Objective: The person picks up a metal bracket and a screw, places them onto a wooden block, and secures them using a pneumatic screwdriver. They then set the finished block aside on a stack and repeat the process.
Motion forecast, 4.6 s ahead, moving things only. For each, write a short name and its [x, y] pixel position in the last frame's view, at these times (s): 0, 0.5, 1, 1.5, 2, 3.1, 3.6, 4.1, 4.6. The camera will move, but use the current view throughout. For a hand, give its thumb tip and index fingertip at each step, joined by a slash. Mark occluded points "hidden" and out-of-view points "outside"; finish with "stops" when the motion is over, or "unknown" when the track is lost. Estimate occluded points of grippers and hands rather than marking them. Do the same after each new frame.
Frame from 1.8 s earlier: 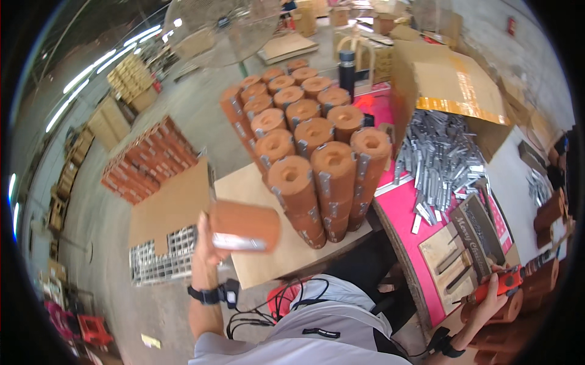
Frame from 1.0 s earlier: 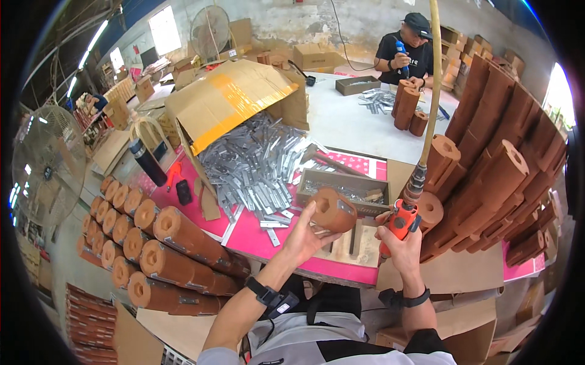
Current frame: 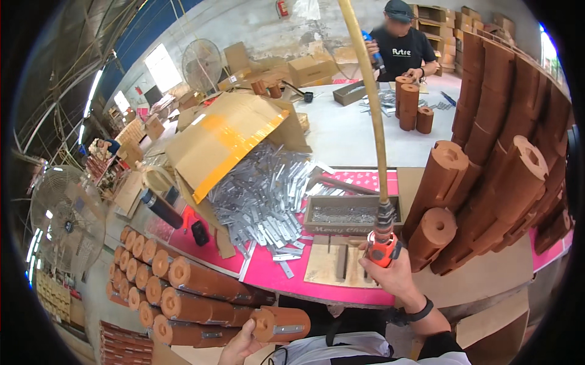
brown cylindrical wooden block: [280, 325] outside [186, 324] [192, 320] hidden hidden hidden hidden hidden
orange pneumatic screwdriver: [381, 249] [390, 228] [389, 227] [395, 227] [366, 238] [357, 250] [403, 277] [413, 273] [407, 266]
brown cylindrical wooden block: [446, 165] [446, 165] [446, 165] [446, 165] [446, 165] [446, 165] [446, 165] [394, 168] [355, 258]
left hand: [248, 320]/[274, 314] outside/[212, 359] [176, 328]/[188, 328] [180, 320]/[192, 321] [207, 307]/[215, 310] [259, 350]/[260, 344] [427, 190]/[417, 144] [376, 192]/[374, 142] [341, 276]/[361, 268]
right hand: [359, 263]/[367, 245] [377, 228]/[378, 212] [373, 228]/[374, 221] [378, 225]/[379, 223] [345, 249]/[352, 244] [343, 264]/[352, 236] [387, 293]/[397, 266] [385, 283]/[399, 259] [379, 272]/[393, 252]

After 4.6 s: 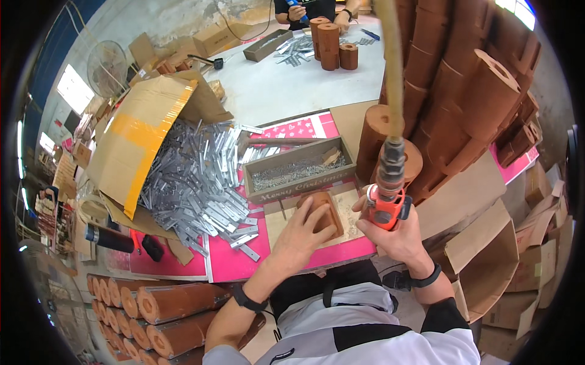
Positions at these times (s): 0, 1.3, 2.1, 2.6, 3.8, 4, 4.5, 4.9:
flat metal bracket: hidden hidden hidden [320, 223] [331, 211] [330, 213] [328, 208] [323, 207]
left hand: [312, 239]/[331, 223] [323, 237]/[307, 187] [248, 212]/[235, 197] [319, 233]/[316, 207] [337, 229]/[323, 193] [337, 230]/[325, 194] [345, 230]/[334, 216] [338, 223]/[328, 215]
right hand: [356, 225]/[363, 197] [356, 218]/[360, 186] [358, 220]/[363, 190] [354, 221]/[360, 182] [363, 205]/[370, 170] stops

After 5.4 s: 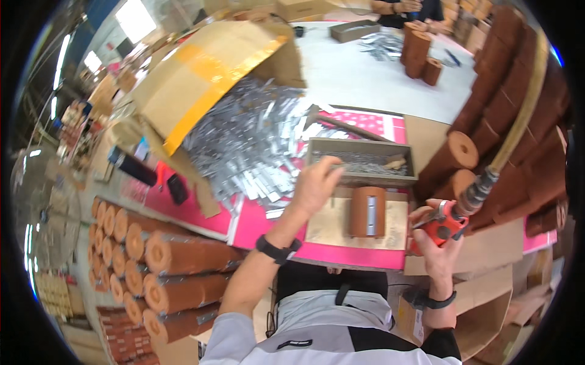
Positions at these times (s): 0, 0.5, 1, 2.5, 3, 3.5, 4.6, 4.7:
orange pneumatic screwdriver: [442, 225] [445, 227] [443, 226] [431, 224] [429, 214] [426, 185] [421, 150] [420, 150]
small screw: hidden hidden hidden [345, 174] [354, 205] [361, 210] [374, 207] [374, 207]
left hand: [341, 169]/[340, 161] [355, 159]/[356, 151] [357, 172]/[360, 165] [343, 179]/[343, 174] [352, 207]/[354, 200] [357, 214]/[360, 207] [369, 212]/[370, 194] [369, 212]/[371, 194]
right hand: [415, 232]/[430, 201] [418, 233]/[432, 205] [417, 236]/[434, 203] [406, 230]/[412, 215] [401, 224]/[410, 205] [396, 193]/[409, 167] [390, 153]/[392, 141] [389, 154]/[391, 142]

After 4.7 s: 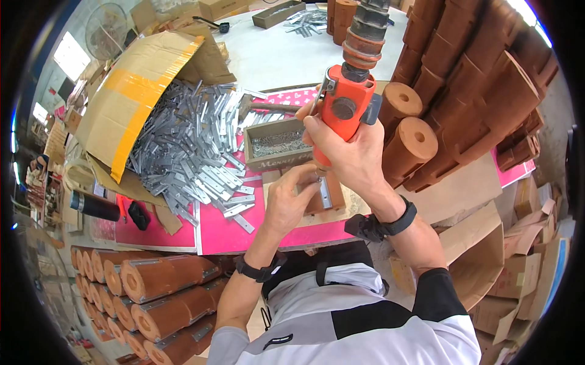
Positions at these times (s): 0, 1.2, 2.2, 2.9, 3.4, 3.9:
orange pneumatic screwdriver: [344, 108] [327, 134] [347, 127] [345, 133] [344, 135] [364, 127]
flat metal bracket: [324, 193] [320, 191] [321, 182] [320, 183] [319, 182] [324, 195]
left hand: [317, 186]/[314, 167] [326, 202]/[319, 171] [335, 202]/[314, 156] [334, 204]/[313, 156] [334, 203]/[313, 155] [322, 186]/[307, 147]
right hand: [310, 121]/[311, 108] [302, 143]/[310, 124] [317, 137]/[329, 105] [313, 142]/[323, 111] [310, 141]/[317, 128] [329, 135]/[338, 112]

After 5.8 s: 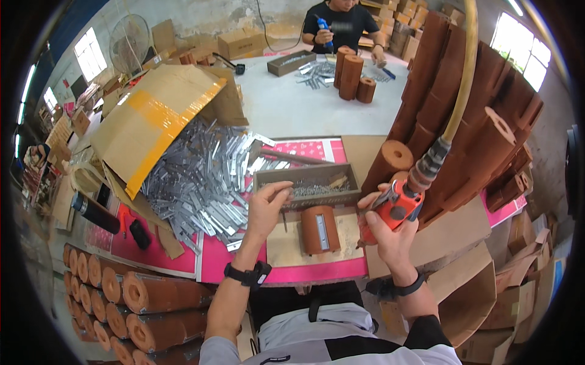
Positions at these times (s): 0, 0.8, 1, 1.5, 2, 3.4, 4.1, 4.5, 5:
orange pneumatic screwdriver: [393, 208] [350, 188] [349, 189] [337, 186] [335, 192] [374, 199] [387, 207] [372, 205] [377, 187]
small screw: [292, 189] [323, 238] [323, 241] hidden hidden hidden hidden hidden hidden
left hand: [285, 189]/[288, 184] [317, 245]/[317, 228] [317, 243]/[317, 226] [318, 237]/[320, 227] [321, 245]/[320, 227] [330, 256]/[327, 209] [320, 261]/[317, 214] [314, 261]/[302, 216] [327, 254]/[314, 204]
right hand: [368, 213]/[380, 187] [323, 197]/[333, 168] [322, 198]/[327, 177] [311, 200]/[318, 184] [308, 207]/[319, 181] [348, 210]/[358, 180] [363, 217]/[374, 188] [349, 216]/[357, 191] [357, 194]/[363, 183]

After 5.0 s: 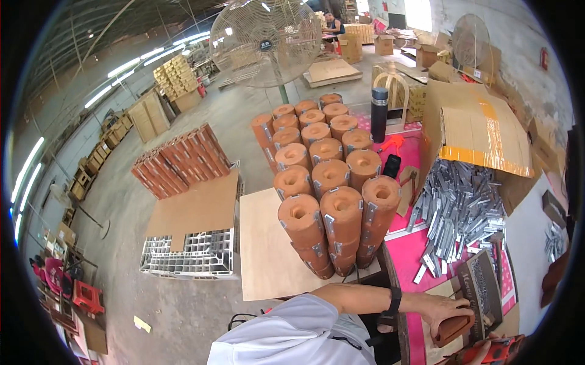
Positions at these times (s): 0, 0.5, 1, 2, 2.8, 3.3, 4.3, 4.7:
orange pneumatic screwdriver: [494, 351] [491, 357] outside outside outside outside stops
left hand: [424, 339]/[469, 311] [170, 87]/[213, 59] [457, 315]/[484, 285] [431, 341]/[469, 313] [426, 340]/[471, 313] [425, 339]/[467, 313] [425, 340]/[468, 313] [473, 297]/[486, 281]
right hand: [490, 340]/[496, 340] [487, 348]/[489, 347] outside/[491, 357] [463, 360]/[478, 358] [459, 361]/[479, 358] [456, 356]/[470, 355] [455, 355]/[467, 353] [455, 358]/[472, 356]

